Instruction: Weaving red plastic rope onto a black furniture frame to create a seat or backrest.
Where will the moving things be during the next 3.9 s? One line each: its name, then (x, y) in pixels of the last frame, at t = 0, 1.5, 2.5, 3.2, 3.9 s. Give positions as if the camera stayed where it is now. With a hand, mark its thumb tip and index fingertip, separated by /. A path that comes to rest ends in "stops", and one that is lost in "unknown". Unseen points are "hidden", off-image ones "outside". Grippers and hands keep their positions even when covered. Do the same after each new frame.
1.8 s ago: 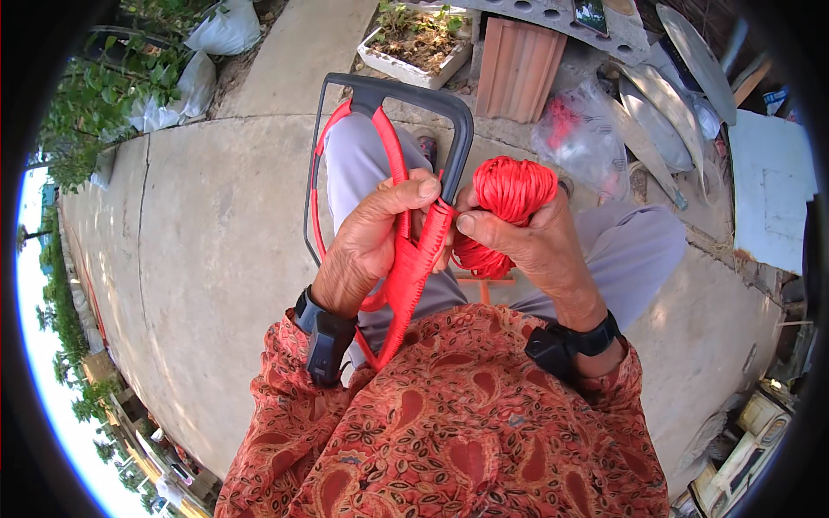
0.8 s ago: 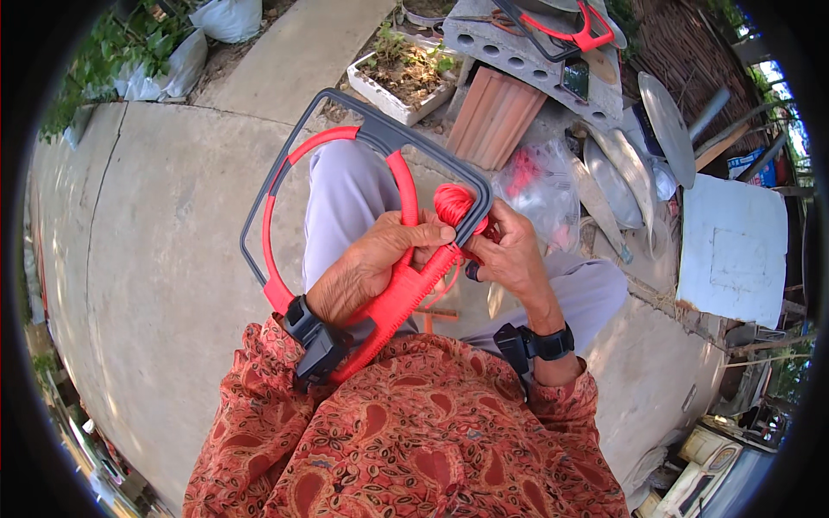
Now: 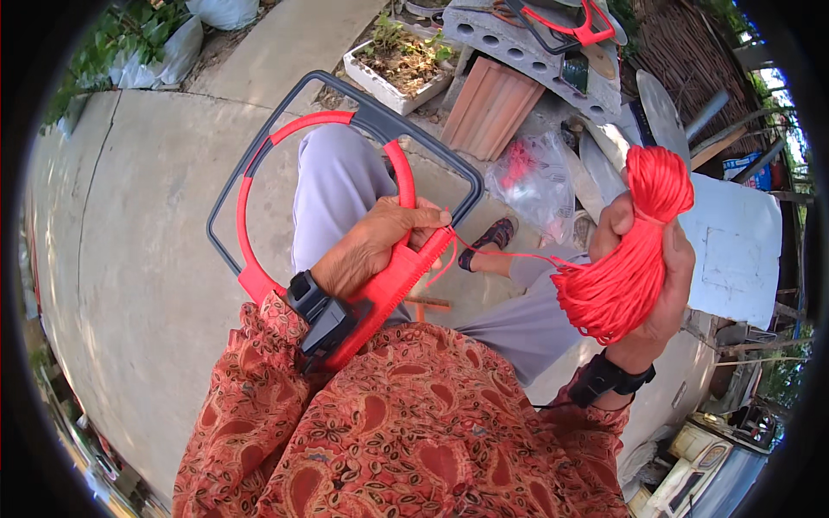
black furniture frame partly wrapped in red rope: (405, 188) (439, 195) (426, 200) stops
bundle of red plastic rope: (631, 249) (510, 177) (473, 188) (469, 188) (463, 184)
left hand: (446, 214)/(439, 217) (470, 236)/(467, 231) (459, 240)/(458, 234) (453, 238)/(453, 233) (450, 234)/(446, 228)
right hand: (664, 226)/(622, 183) (461, 232)/(466, 216) (526, 222)/(525, 226) (486, 244)/(485, 236) (486, 260)/(493, 248)

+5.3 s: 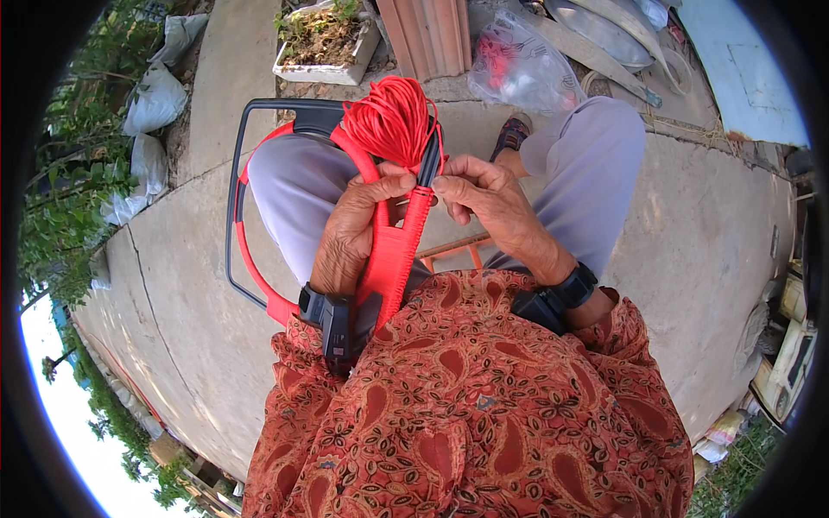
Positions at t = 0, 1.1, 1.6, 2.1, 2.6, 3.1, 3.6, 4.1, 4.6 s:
bundle of red plastic rope: (391, 124) (393, 124) (383, 127) (377, 128) (390, 129) (400, 130) (433, 150) (495, 158) (578, 90)
left hand: (405, 176)/(403, 175) (409, 179)/(406, 176) (416, 178)/(412, 174) (421, 176)/(416, 168) (423, 180)/(422, 163) (418, 183)/(420, 171) (418, 182)/(423, 174) (417, 178)/(417, 180) (410, 175)/(419, 167)
right hand: (442, 180)/(436, 188) (451, 168)/(450, 195) (424, 144)/(399, 125) (406, 160)/(383, 154) (401, 166)/(383, 154) (450, 151)/(438, 150) (470, 157)/(466, 153) (512, 155)/(519, 136) (630, 71)/(608, 60)

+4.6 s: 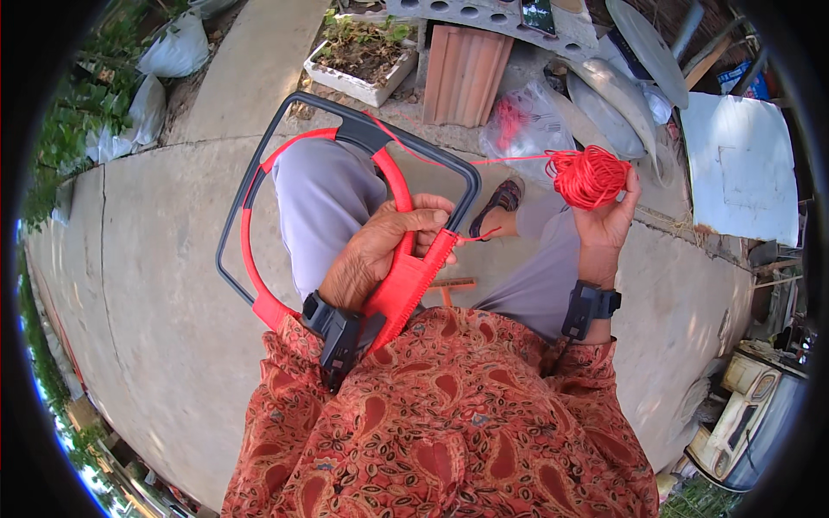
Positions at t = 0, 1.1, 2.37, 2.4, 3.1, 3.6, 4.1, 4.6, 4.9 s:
black furniture frame partly wrapped in red rope: (400, 189) (402, 188) (400, 198) (399, 197) (396, 184) (395, 182) (386, 186) (376, 185) (376, 187)
bundle of red plastic rope: (589, 177) (497, 227) (595, 156) (596, 154) (628, 145) (574, 178) (489, 218) (455, 226) (472, 220)
left hand: (441, 213)/(446, 208) (446, 224)/(447, 220) (449, 256)/(469, 252) (444, 251)/(463, 248) (437, 239)/(428, 236) (434, 236)/(429, 231) (430, 241)/(426, 236) (410, 237)/(405, 232) (402, 231)/(403, 227)
right hand: (636, 173)/(621, 159) (482, 228)/(494, 184) (618, 104)/(576, 115) (622, 103)/(581, 110) (643, 115)/(636, 111) (572, 159)/(573, 146) (471, 213)/(472, 192) (432, 229)/(438, 209) (449, 218)/(454, 201)

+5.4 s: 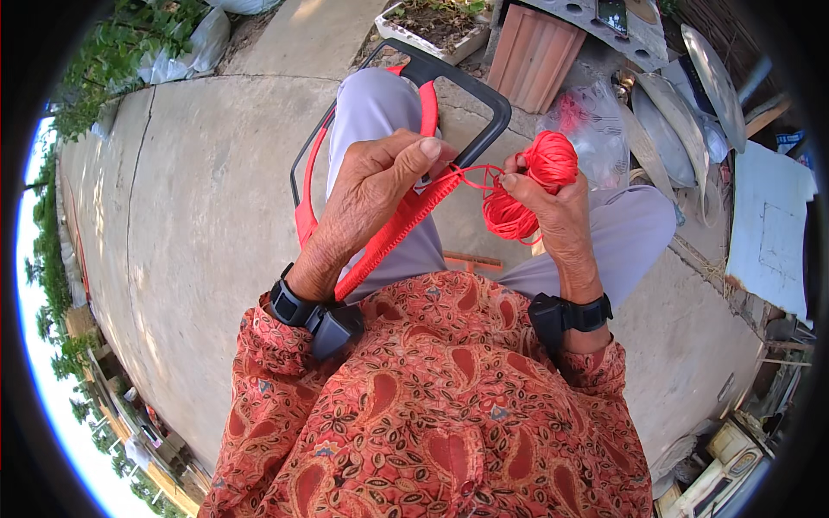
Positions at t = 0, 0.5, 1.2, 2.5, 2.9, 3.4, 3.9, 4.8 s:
black furniture frame partly wrapped in red rope: (429, 117) (424, 113) (418, 112) (428, 127) (414, 159) (382, 171) (379, 175) (449, 118)
bundle of red plastic rope: (531, 185) (531, 185) (540, 172) (457, 144) (465, 155) (457, 133) (458, 114) (536, 207)
left hand: (436, 143)/(445, 157) (443, 163)/(445, 155) (447, 169)/(443, 157) (453, 184)/(449, 143) (442, 192)/(447, 158) (421, 168)/(433, 137) (411, 170)/(425, 135) (461, 176)/(465, 145)
right hand: (509, 177)/(517, 164) (510, 177)/(515, 165) (521, 166)/(531, 158) (475, 139)/(446, 113) (466, 173)/(462, 135) (436, 138)/(431, 95) (508, 149)/(501, 148) (543, 223)/(572, 177)

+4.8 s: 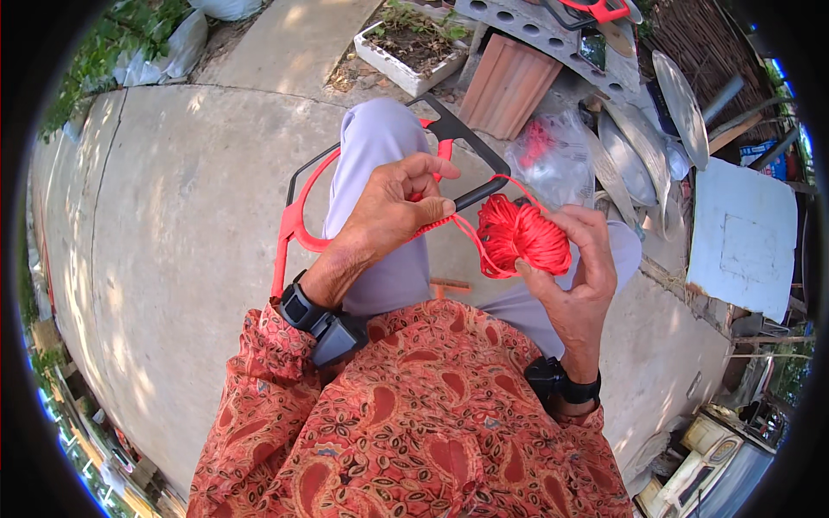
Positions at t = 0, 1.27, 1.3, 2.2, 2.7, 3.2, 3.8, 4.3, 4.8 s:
black furniture frame partly wrapped in red rope: (443, 153) (443, 153) (442, 152) (444, 153) (439, 155) (435, 123) (449, 131) (449, 139) (439, 139)
bundle of red plastic rope: (522, 238) (500, 212) (497, 212) (492, 217) (515, 157) (559, 343) (443, 377) (570, 300) (597, 303)
left hand: (453, 208)/(455, 178) (462, 206)/(473, 193) (462, 206)/(473, 192) (464, 206)/(464, 190) (463, 207)/(461, 183) (463, 173)/(459, 146) (466, 177)/(472, 167) (466, 186)/(475, 178) (458, 185)/(466, 177)
right hand: (528, 251)/(555, 212) (487, 226)/(508, 192) (484, 229)/(507, 194) (494, 237)/(515, 195) (551, 172)/(546, 122) (552, 344)/(534, 302) (444, 408)/(404, 361) (559, 292)/(565, 281) (601, 286)/(601, 291)

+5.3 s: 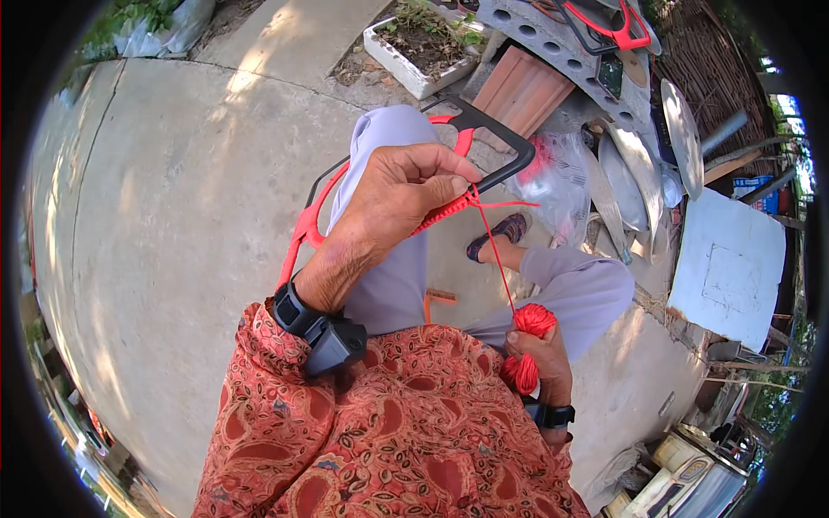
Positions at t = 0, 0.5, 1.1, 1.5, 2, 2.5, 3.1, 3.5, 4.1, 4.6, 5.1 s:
black furniture frame partly wrapped in red rope: (462, 142) (458, 156) (453, 157) (449, 195) (448, 189) (418, 179) (399, 230) (407, 232) (425, 233) (416, 228) (423, 220)
bundle of red plastic rope: (528, 347) (528, 265) (502, 238) (543, 255) (565, 276) (616, 346) (509, 308) (507, 323) (536, 325) (542, 341) (540, 319)
left hand: (464, 182)/(476, 179) (469, 206)/(474, 203) (451, 201)/(448, 161) (473, 255)/(480, 255) (490, 233)/(491, 224) (453, 218)/(464, 199) (402, 309)/(423, 302) (417, 325)/(445, 293) (466, 329)/(468, 291) (478, 322)/(488, 291) (489, 307)/(493, 280)
right hand: (512, 335)/(523, 337) (535, 235)/(525, 242) (500, 206)/(502, 192) (525, 239)/(522, 211) (569, 255)/(565, 243) (626, 324)/(624, 327) (470, 308)/(481, 275) (453, 328)/(464, 312) (490, 326)/(503, 305) (497, 317)/(523, 302) (496, 309)/(520, 291)

